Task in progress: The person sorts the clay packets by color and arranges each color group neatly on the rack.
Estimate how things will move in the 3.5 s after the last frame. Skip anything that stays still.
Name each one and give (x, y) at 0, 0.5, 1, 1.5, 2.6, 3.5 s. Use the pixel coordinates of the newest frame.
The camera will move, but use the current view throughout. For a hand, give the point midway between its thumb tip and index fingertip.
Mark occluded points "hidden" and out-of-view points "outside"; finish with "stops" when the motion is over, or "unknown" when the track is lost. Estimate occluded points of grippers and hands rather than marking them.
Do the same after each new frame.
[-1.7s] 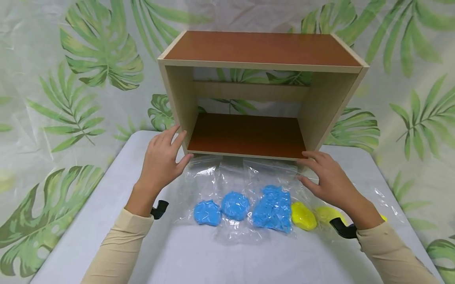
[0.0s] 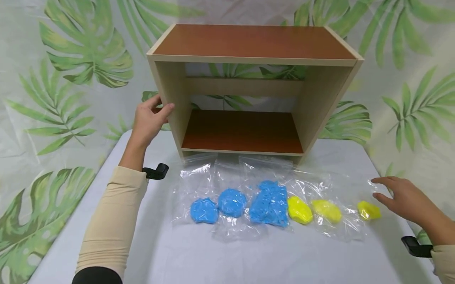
bagged yellow clay: (369, 211) (369, 211) (368, 210) (369, 208) (400, 196) (416, 168)
right hand: (373, 189) (376, 205) (362, 208) (362, 206) (390, 191) (410, 159)

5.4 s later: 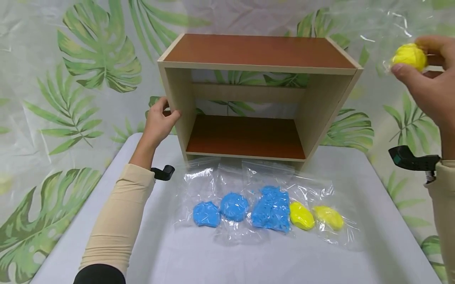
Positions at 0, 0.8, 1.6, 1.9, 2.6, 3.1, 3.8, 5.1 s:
bagged yellow clay: (409, 58) (349, 53) (337, 53) stops
bagged yellow clay: (329, 217) (329, 217) (329, 217) (329, 217) (329, 217) (329, 217) (329, 217) (357, 200)
right hand: (405, 51) (350, 49) (335, 53) (333, 51) (356, 93) (340, 194) (329, 209) (353, 201)

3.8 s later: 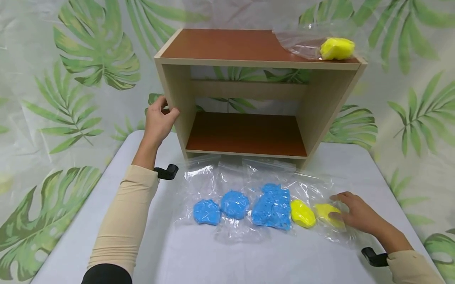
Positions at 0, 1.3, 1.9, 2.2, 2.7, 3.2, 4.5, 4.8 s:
bagged yellow clay: (330, 215) (359, 198) (384, 156) (406, 129) (411, 110) (414, 99) (425, 20) hidden
right hand: (331, 207) (355, 199) (379, 155) (400, 126) (407, 104) (408, 93) (418, 13) unknown

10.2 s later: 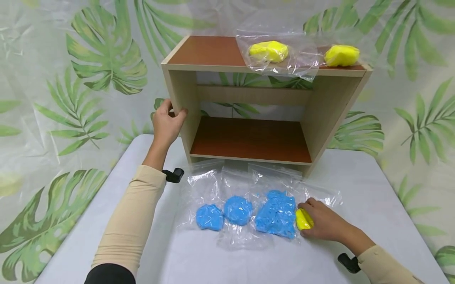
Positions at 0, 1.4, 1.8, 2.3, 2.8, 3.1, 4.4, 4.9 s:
bagged yellow clay: (304, 219) (325, 209) (345, 198) (350, 190) (328, 185) (316, 175) hidden (197, 19)
right hand: (300, 220) (321, 209) (338, 197) (345, 187) (322, 184) (313, 175) unknown

